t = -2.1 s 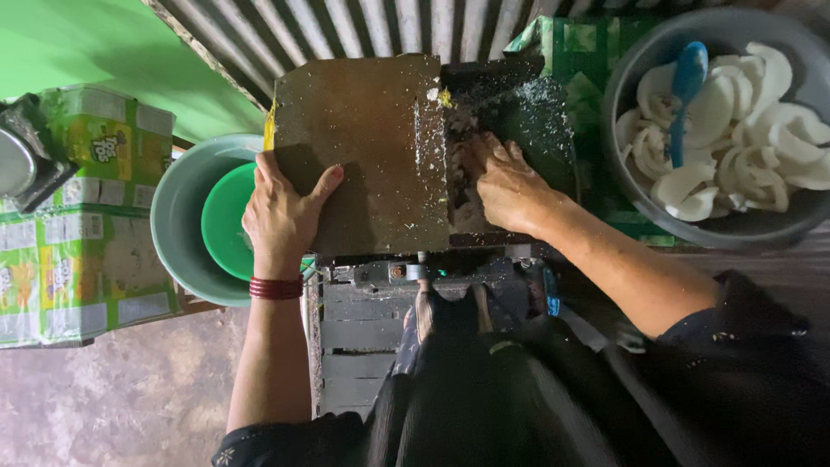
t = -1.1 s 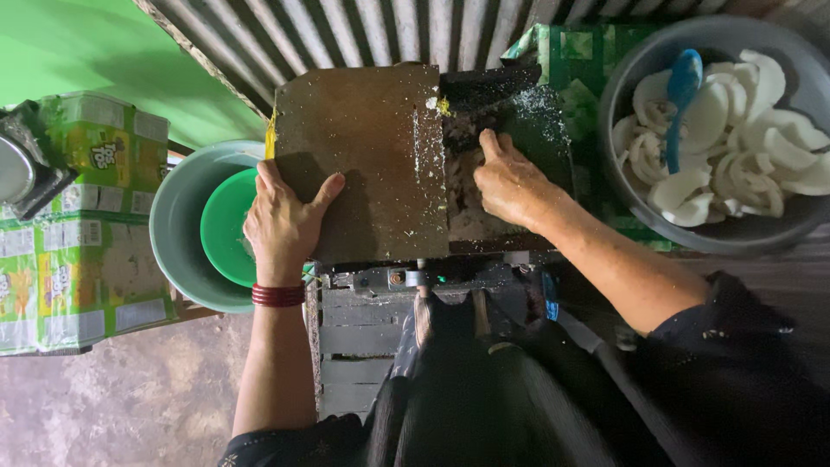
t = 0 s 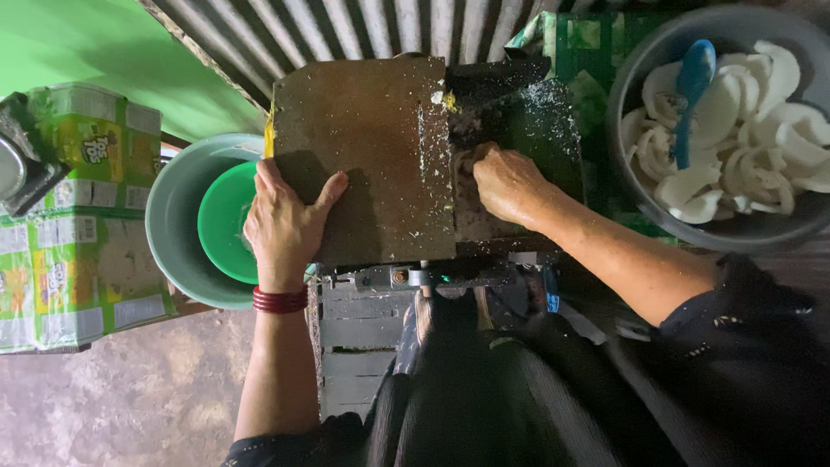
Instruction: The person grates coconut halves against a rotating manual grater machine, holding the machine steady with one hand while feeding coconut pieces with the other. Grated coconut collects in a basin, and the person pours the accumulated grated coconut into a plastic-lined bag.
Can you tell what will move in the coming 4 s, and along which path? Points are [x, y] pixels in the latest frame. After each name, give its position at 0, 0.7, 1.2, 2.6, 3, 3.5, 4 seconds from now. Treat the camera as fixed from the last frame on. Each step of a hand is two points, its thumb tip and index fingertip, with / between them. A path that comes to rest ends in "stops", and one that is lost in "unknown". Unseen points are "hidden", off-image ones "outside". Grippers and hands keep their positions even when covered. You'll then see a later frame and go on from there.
long curved coconut slice: hidden hidden hidden [544, 135] [485, 154] [473, 149] [468, 150]
right hand: [489, 182]/[492, 181] [489, 177]/[488, 180] [486, 178]/[490, 183] [582, 135]/[568, 108] [499, 168]/[488, 148] [498, 171]/[499, 168] [492, 182]/[498, 182]

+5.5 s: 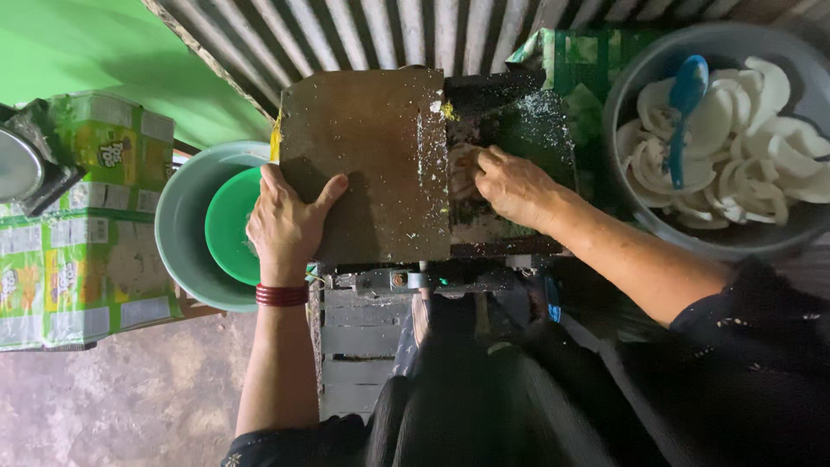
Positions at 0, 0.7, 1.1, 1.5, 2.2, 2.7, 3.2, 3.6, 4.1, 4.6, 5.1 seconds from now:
right hand: [494, 187]/[489, 183] [501, 187]/[490, 182] [501, 192]/[494, 195] [500, 188]/[503, 187] [489, 159]/[489, 159] [468, 154]/[484, 166] [492, 181]/[484, 155] [488, 193]/[477, 192] [478, 180]/[473, 169] [462, 169]/[452, 156] [511, 143]/[511, 142]

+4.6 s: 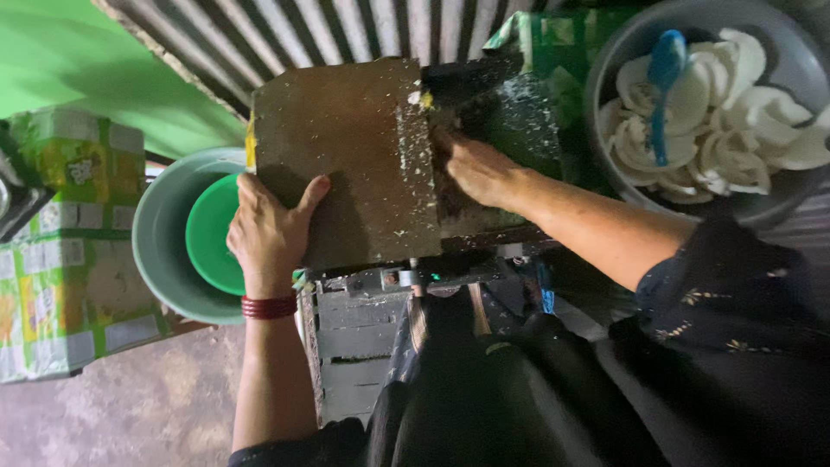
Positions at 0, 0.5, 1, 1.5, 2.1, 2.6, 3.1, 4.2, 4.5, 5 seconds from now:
blue plastic scoop: [663, 78] [663, 78] [764, 62] [676, 114] stops
thin coconut slice: hidden hidden hidden [677, 86] [490, 122] [461, 139] [462, 134] [456, 135] hidden hidden
left hand: [328, 183]/[262, 194] [317, 187]/[253, 195] [310, 189]/[245, 199] [309, 191]/[246, 200] [317, 182]/[252, 193] [324, 180]/[257, 192] [327, 180]/[263, 190] stops
right hand: [446, 161]/[436, 149] [495, 131]/[494, 130] [718, 127]/[717, 120] [656, 105]/[653, 93] [525, 113]/[520, 107] [484, 144]/[480, 144] [489, 145]/[479, 134] [482, 144]/[481, 145] [484, 155]/[486, 155] [480, 160]/[485, 162]

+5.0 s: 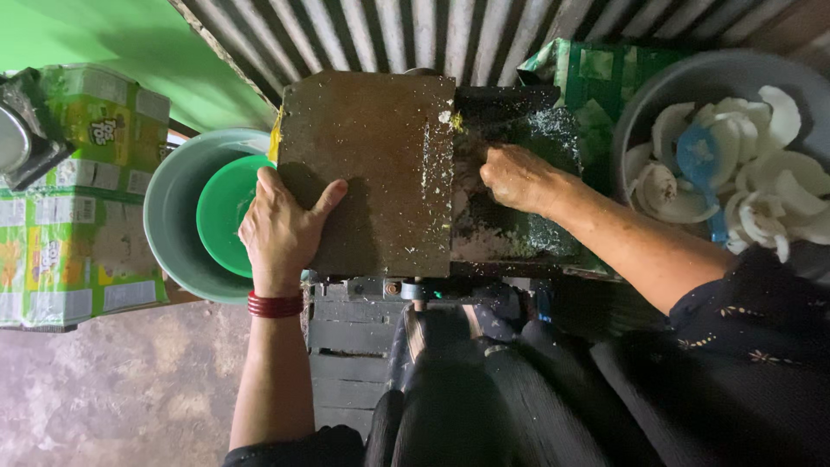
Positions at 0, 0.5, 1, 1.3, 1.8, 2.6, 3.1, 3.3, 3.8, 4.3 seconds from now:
white coconut piece: hidden hidden hidden [681, 188] [491, 172] [483, 190] [472, 196] [470, 204] [466, 198] hidden
right hand: [499, 182]/[504, 184] [478, 189]/[485, 192] [642, 155]/[638, 149] [692, 168]/[694, 161] [514, 193]/[509, 187] [509, 206]/[505, 187] [508, 210]/[511, 208] [502, 210]/[508, 208] [496, 216]/[502, 218] [490, 198]/[494, 200]

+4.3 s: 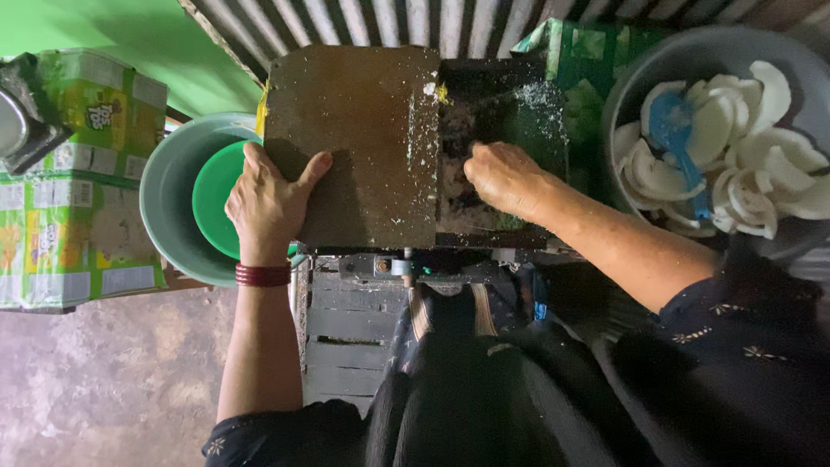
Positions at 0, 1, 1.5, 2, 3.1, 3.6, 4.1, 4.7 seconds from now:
large coconut chunk: hidden hidden hidden hidden [658, 197] [647, 121] [470, 131] [482, 128]
right hand: [481, 177]/[484, 180] [535, 131]/[530, 128] [668, 169]/[670, 169] [651, 203]/[664, 190] [670, 178]/[665, 164] [654, 149]/[653, 90] [486, 150]/[490, 134] [491, 171]/[496, 166]

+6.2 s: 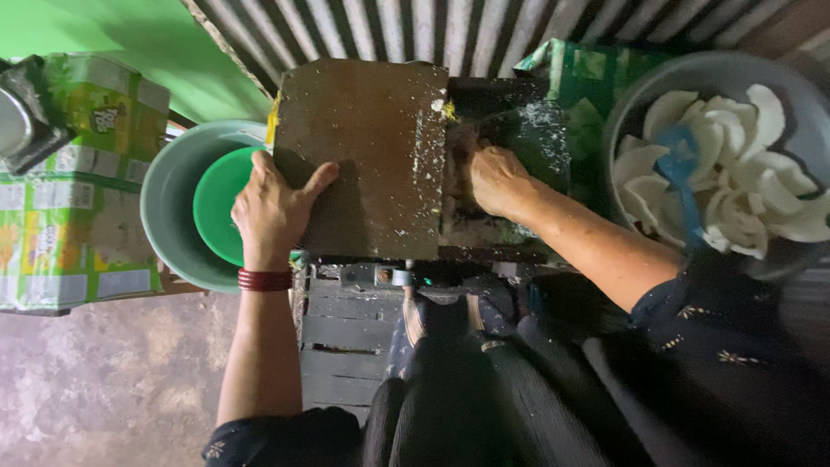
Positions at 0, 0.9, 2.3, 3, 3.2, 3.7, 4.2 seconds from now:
rounded coconut piece: hidden hidden [690, 142] [469, 145] [470, 165] [471, 153] [468, 142]
right hand: [484, 175]/[475, 162] [481, 168]/[488, 172] [708, 146]/[708, 106] [474, 164]/[473, 112] [478, 191]/[474, 134] [471, 158]/[471, 123] [484, 168]/[482, 145]

